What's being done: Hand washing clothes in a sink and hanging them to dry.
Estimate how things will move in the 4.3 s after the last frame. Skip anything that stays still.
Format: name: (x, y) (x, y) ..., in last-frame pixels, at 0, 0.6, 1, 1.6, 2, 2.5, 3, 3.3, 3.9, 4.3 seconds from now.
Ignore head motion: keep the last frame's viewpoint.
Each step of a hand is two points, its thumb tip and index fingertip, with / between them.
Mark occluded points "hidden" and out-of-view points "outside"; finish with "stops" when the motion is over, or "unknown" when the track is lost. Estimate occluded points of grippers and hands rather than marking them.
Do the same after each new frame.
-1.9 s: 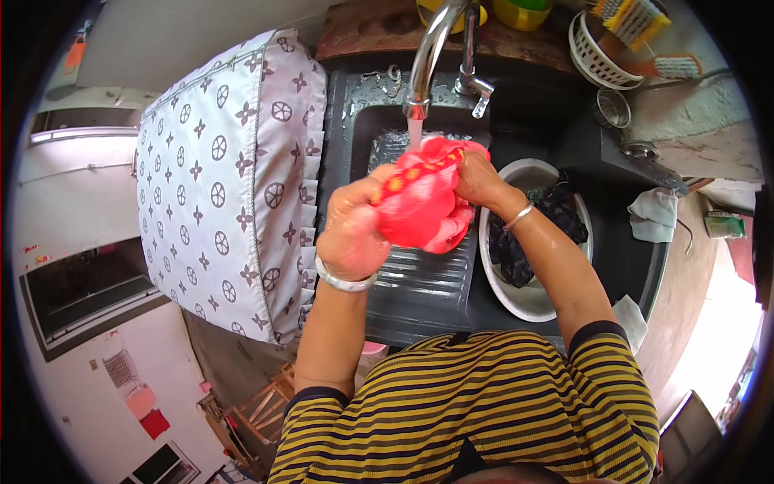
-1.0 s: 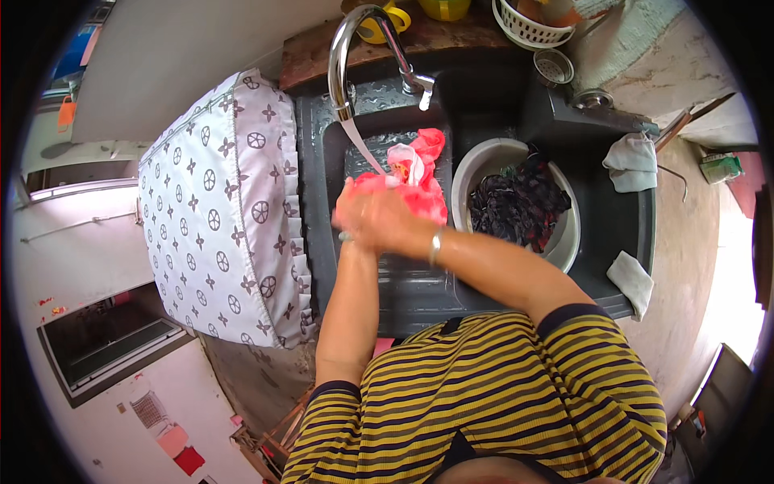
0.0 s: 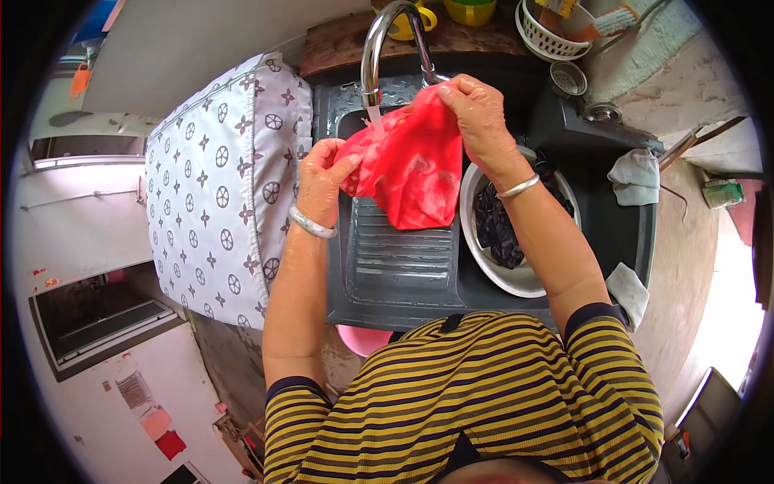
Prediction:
red garment with white trim: (409, 160) (422, 172) (415, 174) (386, 169) (408, 135) (406, 174) (422, 209) (415, 203) (394, 180) (404, 178)
left hand: (357, 155)/(355, 144) (392, 187)/(388, 176) (355, 163)/(375, 149) (335, 140)/(345, 125) (392, 198)/(390, 165) (343, 171)/(364, 149) (387, 163)/(403, 157) (381, 161)/(407, 150) (358, 161)/(370, 141) (363, 158)/(389, 148)
right hand: (433, 95)/(428, 97) (431, 125)/(420, 127) (376, 170)/(382, 159) (391, 190)/(396, 168) (430, 118)/(418, 124) (428, 106)/(408, 111) (375, 167)/(397, 171) (371, 144)/(391, 148) (423, 171)/(416, 171) (368, 179)/(373, 172)

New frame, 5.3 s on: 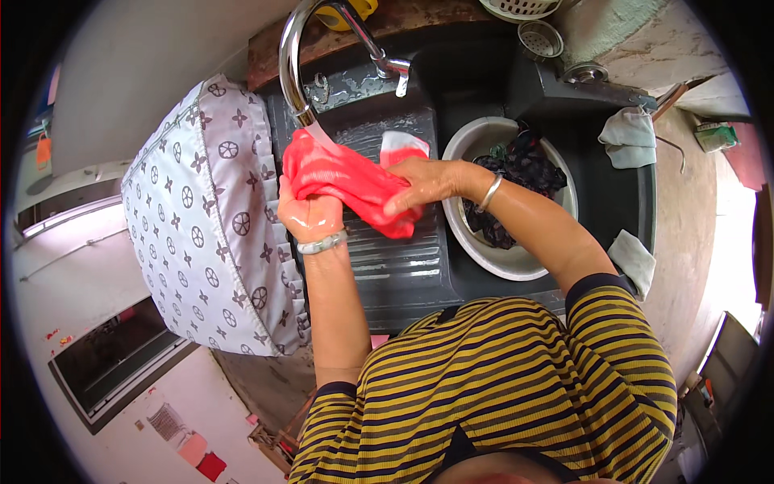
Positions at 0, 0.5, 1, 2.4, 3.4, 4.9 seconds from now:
red garment with white trim: (353, 181) (359, 182) (374, 183) (347, 177) (364, 175) (368, 184)
left hand: (286, 168)/(296, 146) (344, 177)/(361, 163) (348, 172)/(366, 159) (323, 201)/(346, 185) (319, 169)/(326, 146) (335, 192)/(330, 170)
right hand: (390, 211)/(387, 198) (329, 241)/(346, 213) (329, 190)/(353, 176) (347, 236)/(339, 222) (393, 148)/(385, 143) (397, 144)/(403, 152)

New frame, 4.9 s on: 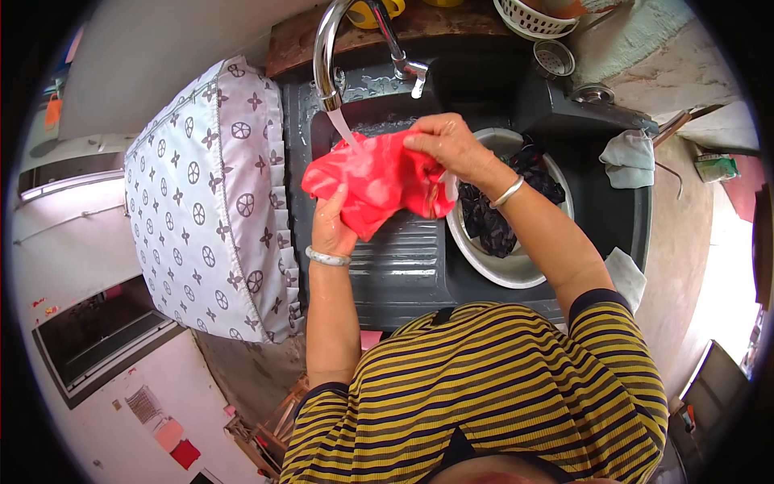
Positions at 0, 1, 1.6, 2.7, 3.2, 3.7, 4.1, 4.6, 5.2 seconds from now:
red garment with white trim: (377, 178) (365, 191) (371, 190) (348, 219) (332, 142) (394, 161) (385, 157) (356, 158) (376, 168)
left hand: (343, 183)/(341, 161) (395, 192)/(393, 173) (337, 172)/(344, 162) (295, 149)/(307, 135) (401, 190)/(319, 119) (361, 148)/(359, 139) (379, 143)/(366, 127) (340, 154)/(338, 133) (341, 174)/(338, 157)
right hand: (410, 142)/(414, 151) (383, 165)/(364, 152) (412, 178)/(413, 170) (374, 156)/(345, 135) (100, 75)/(103, 66) (433, 112)/(425, 102) (394, 149)/(375, 111) (386, 149)/(374, 115) (460, 128)/(452, 128)

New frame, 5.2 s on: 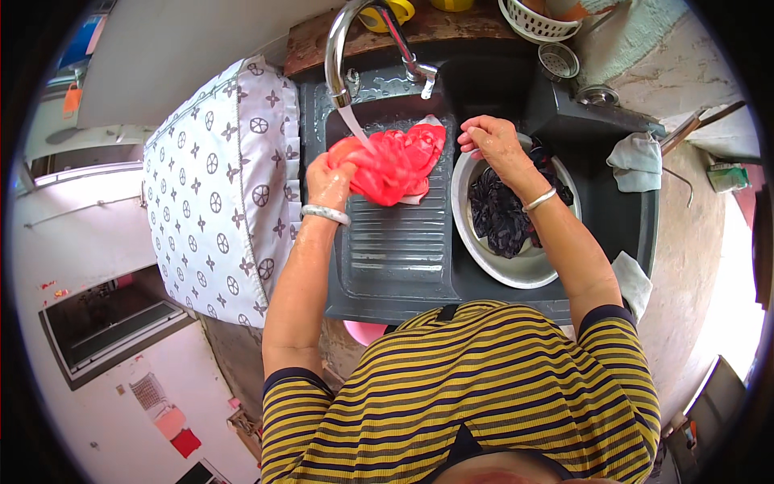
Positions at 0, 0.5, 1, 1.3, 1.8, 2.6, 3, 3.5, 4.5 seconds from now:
red garment with white trim: (389, 163) (393, 144) (391, 151) (390, 151) (376, 165) (527, 230) (567, 260) (523, 219) (544, 235)
chrome faucet handle: (428, 83) (428, 83) (433, 80) (434, 78) (437, 68) stops
left hand: (356, 167)/(353, 151) (345, 119)/(352, 109) (358, 160)/(362, 127) (353, 165)/(361, 128) (340, 180)/(340, 141) (527, 295)/(556, 268) (483, 185)/(545, 187) (529, 173)/(519, 151) (536, 145)/(530, 148)
right hand: (471, 127)/(463, 127) (471, 120)/(463, 122) (434, 101)/(430, 81) (439, 104)/(434, 92) (442, 63)/(458, 59) (580, 202)/(541, 182) (612, 270)/(569, 251) (523, 252)/(518, 234) (560, 278)/(559, 231)

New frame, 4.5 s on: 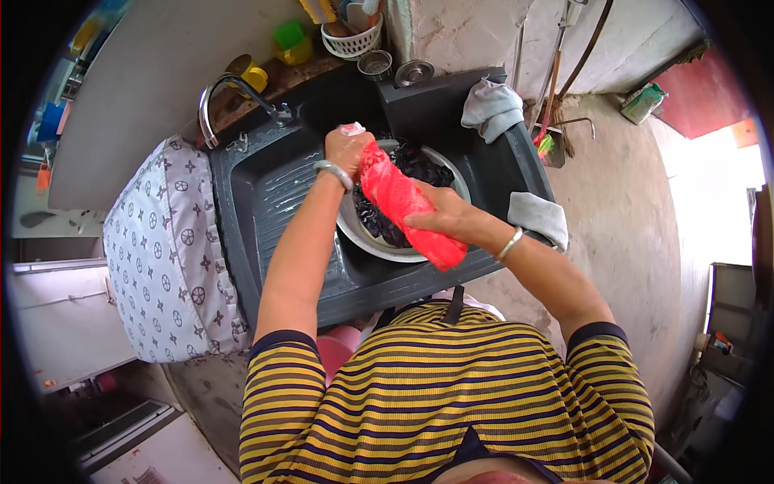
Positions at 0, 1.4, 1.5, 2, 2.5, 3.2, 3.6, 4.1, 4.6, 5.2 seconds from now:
red garment with white trim: (402, 200) (435, 206) (423, 197) (367, 142) (383, 179) (439, 185) (421, 157) (371, 183) (386, 203) (424, 214)
left hand: (377, 136)/(371, 141) (429, 294)/(448, 285) (393, 236)/(403, 230) (366, 143)/(367, 149) (380, 115)/(384, 117) (467, 257)/(491, 260) (295, 153)/(304, 145) (346, 122)/(360, 125) (408, 140)/(409, 151) (462, 169)/(470, 170)
right hand: (410, 218)/(405, 187) (441, 162)/(416, 181) (457, 148)/(437, 157) (358, 205)/(354, 196) (399, 199)/(396, 176) (442, 167)/(418, 164) (496, 118)/(486, 113) (330, 277)/(324, 252) (327, 270)/(328, 253) (354, 256)/(361, 240)

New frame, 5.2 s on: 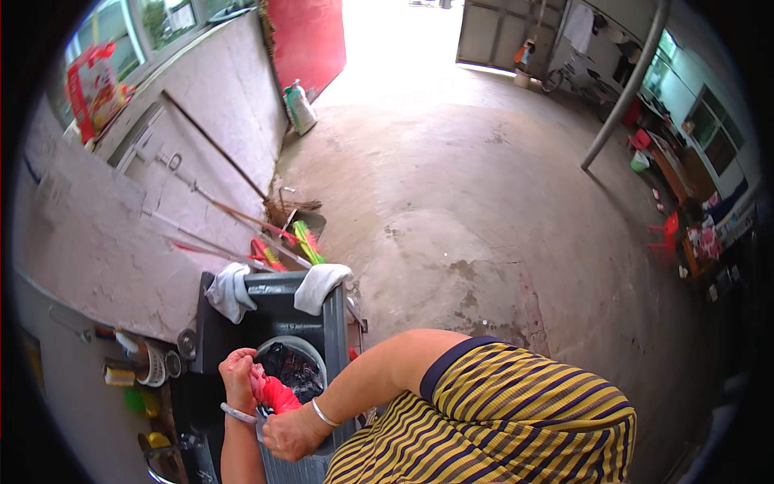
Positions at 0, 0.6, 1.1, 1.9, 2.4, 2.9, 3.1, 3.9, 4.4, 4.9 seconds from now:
red garment with white trim: (278, 394) (426, 236) (508, 175) (512, 118) (542, 94) (533, 79) (538, 71) (563, 73) (557, 66) (573, 70)
left hand: (251, 356)/(255, 349) (435, 199)/(441, 202) (521, 152)/(525, 154) (517, 91)/(521, 91) (532, 58)/(537, 59) (534, 49)/(538, 50) (526, 42)/(530, 43) (547, 63)/(549, 65) (555, 61)/(560, 66) (576, 64)/(579, 68)
right hand: (298, 452)/(286, 443) (398, 281)/(398, 275) (482, 194)/(483, 194) (517, 128)/(521, 123) (567, 113)/(555, 111) (535, 95)/(527, 91) (547, 91)/(548, 90) (578, 72)/(577, 71) (567, 64)/(565, 64) (579, 72)/(577, 73)

